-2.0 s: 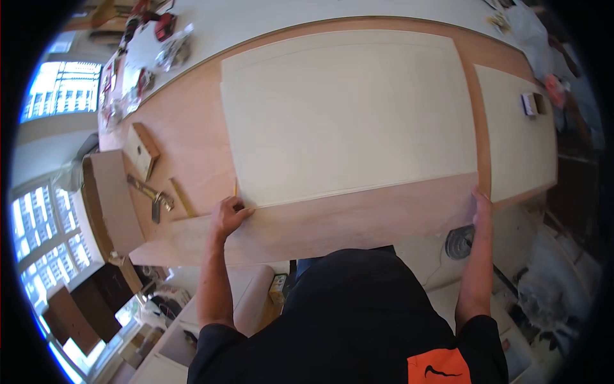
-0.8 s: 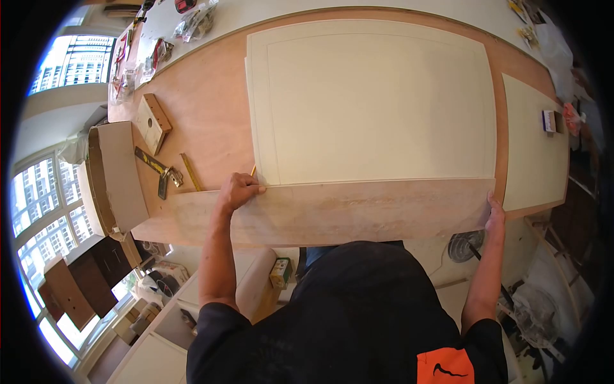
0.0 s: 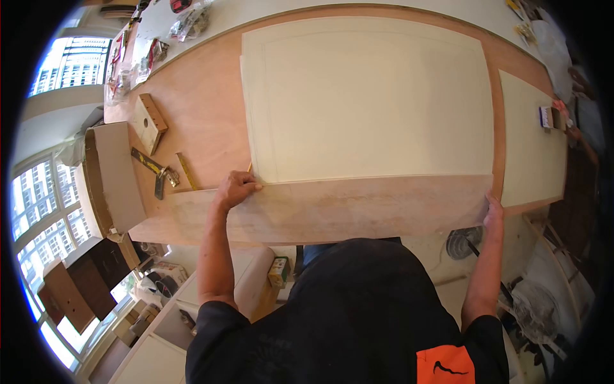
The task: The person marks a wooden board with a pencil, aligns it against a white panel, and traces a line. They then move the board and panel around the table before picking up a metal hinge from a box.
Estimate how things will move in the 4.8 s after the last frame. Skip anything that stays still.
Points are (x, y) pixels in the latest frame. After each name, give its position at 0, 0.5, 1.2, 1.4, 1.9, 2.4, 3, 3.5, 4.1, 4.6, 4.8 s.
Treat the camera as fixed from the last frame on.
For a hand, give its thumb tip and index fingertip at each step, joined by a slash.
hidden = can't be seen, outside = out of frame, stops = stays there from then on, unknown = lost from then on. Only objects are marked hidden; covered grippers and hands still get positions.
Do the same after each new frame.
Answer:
long plywood board: (321, 211) (338, 211) (340, 210) (341, 210) (343, 210) (345, 211) (345, 210) (322, 210) (321, 210) (327, 214) (345, 208)
yellow pencil: (249, 167) (251, 170) (251, 170) (251, 170) (252, 170) (251, 169) (251, 168) (250, 167) (250, 168) (245, 173) (261, 156)
left hand: (258, 188)/(252, 188) (258, 188)/(251, 188) (257, 189)/(252, 188) (257, 189)/(252, 189) (257, 188)/(253, 189) (256, 187)/(253, 189) (258, 187)/(253, 189) (259, 186)/(253, 188) (259, 187)/(253, 188) (257, 186)/(248, 180) (265, 169)/(272, 154)
right hand: (488, 188)/(485, 188) (486, 189)/(484, 190) (487, 189)/(484, 191) (487, 189)/(485, 192) (488, 189)/(485, 192) (488, 189)/(485, 192) (488, 189)/(486, 191) (488, 188)/(485, 189) (489, 188)/(484, 189) (431, 196)/(464, 181) (411, 197)/(453, 183)

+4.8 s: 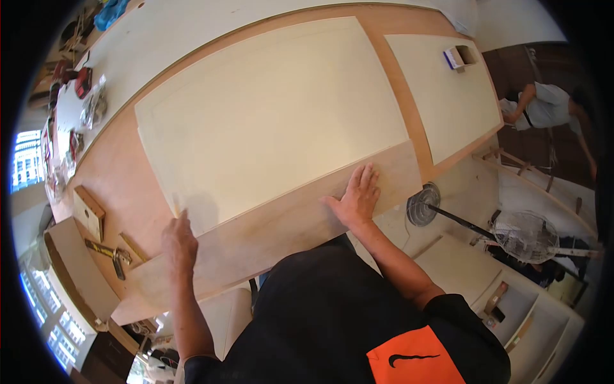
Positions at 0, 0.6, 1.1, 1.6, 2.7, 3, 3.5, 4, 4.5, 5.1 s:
long plywood board: (267, 233) (346, 199) (351, 199) (348, 199) (294, 208) (236, 235) (210, 252) (187, 268) (168, 296) outside
yellow pencil: (177, 215) (383, 143) (392, 144) (395, 143) (308, 180) (237, 213) (198, 233) (196, 234) (187, 229) (164, 238)
left hand: (184, 226)/(185, 210) (376, 149)/(374, 148) (387, 148)/(382, 150) (390, 146)/(384, 147) (299, 180)/(295, 182) (227, 216)/(229, 216) (189, 236)/(192, 234) (186, 238)/(190, 234) (181, 235)/(186, 229) (181, 246)/(175, 246)

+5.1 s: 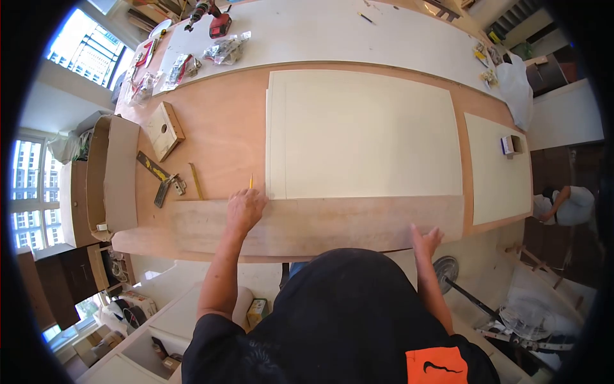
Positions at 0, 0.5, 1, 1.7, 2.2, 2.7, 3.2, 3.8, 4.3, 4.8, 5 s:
long plywood board: (315, 226) (314, 224) (328, 241) (391, 208) (378, 225) (378, 211) (370, 192) (377, 185) stops
yellow pencil: (251, 183) (251, 184) (246, 218) (278, 268) (285, 262) (258, 250) (226, 233) hidden hidden hidden hidden
left hand: (264, 197)/(257, 195) (267, 204)/(250, 204) (268, 240)/(246, 243) (306, 273)/(294, 282) (308, 266)/(302, 264) (266, 241)/(223, 230) (243, 243)/(218, 228) unknown
right hand: (412, 227)/(439, 227) (428, 238)/(420, 241) (426, 241)/(410, 239) (503, 209)/(482, 192) (448, 197)/(420, 186) (452, 208)/(430, 198) (442, 184)/(419, 175) (408, 219)/(397, 232) (425, 234)/(414, 243) (424, 231)/(412, 237) (431, 228)/(415, 235)

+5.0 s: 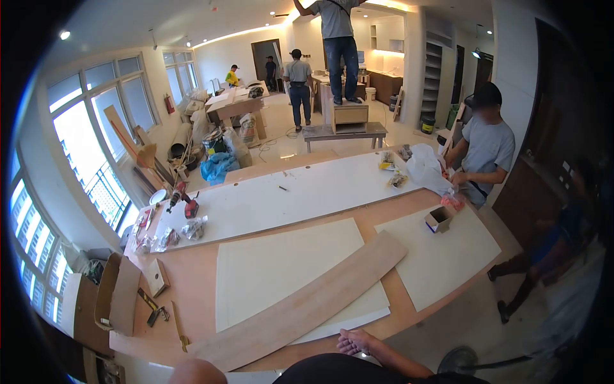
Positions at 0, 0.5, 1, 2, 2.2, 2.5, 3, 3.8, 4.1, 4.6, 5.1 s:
right hand: (341, 328)/(338, 340) (352, 287)/(315, 291) (305, 338)/(300, 303) (353, 306)/(325, 302) (356, 299)/(319, 308) (348, 303)/(340, 294) (351, 343)/(364, 321) (387, 252)/(365, 254) (497, 198)/(469, 176) (481, 188)/(447, 164) (472, 198)/(438, 174)

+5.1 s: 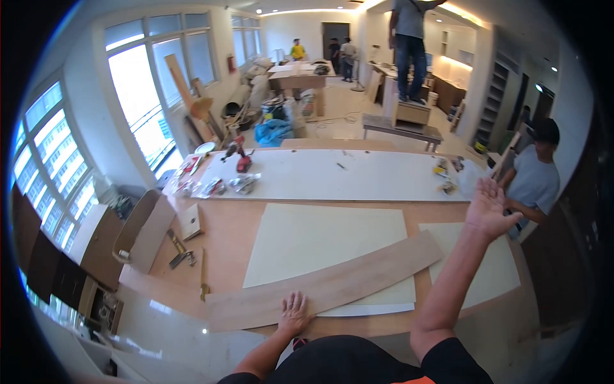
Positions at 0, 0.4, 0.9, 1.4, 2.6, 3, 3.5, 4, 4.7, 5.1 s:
right hand: (523, 211)/(499, 185) (438, 220)/(438, 208) (357, 305)/(374, 283) stops

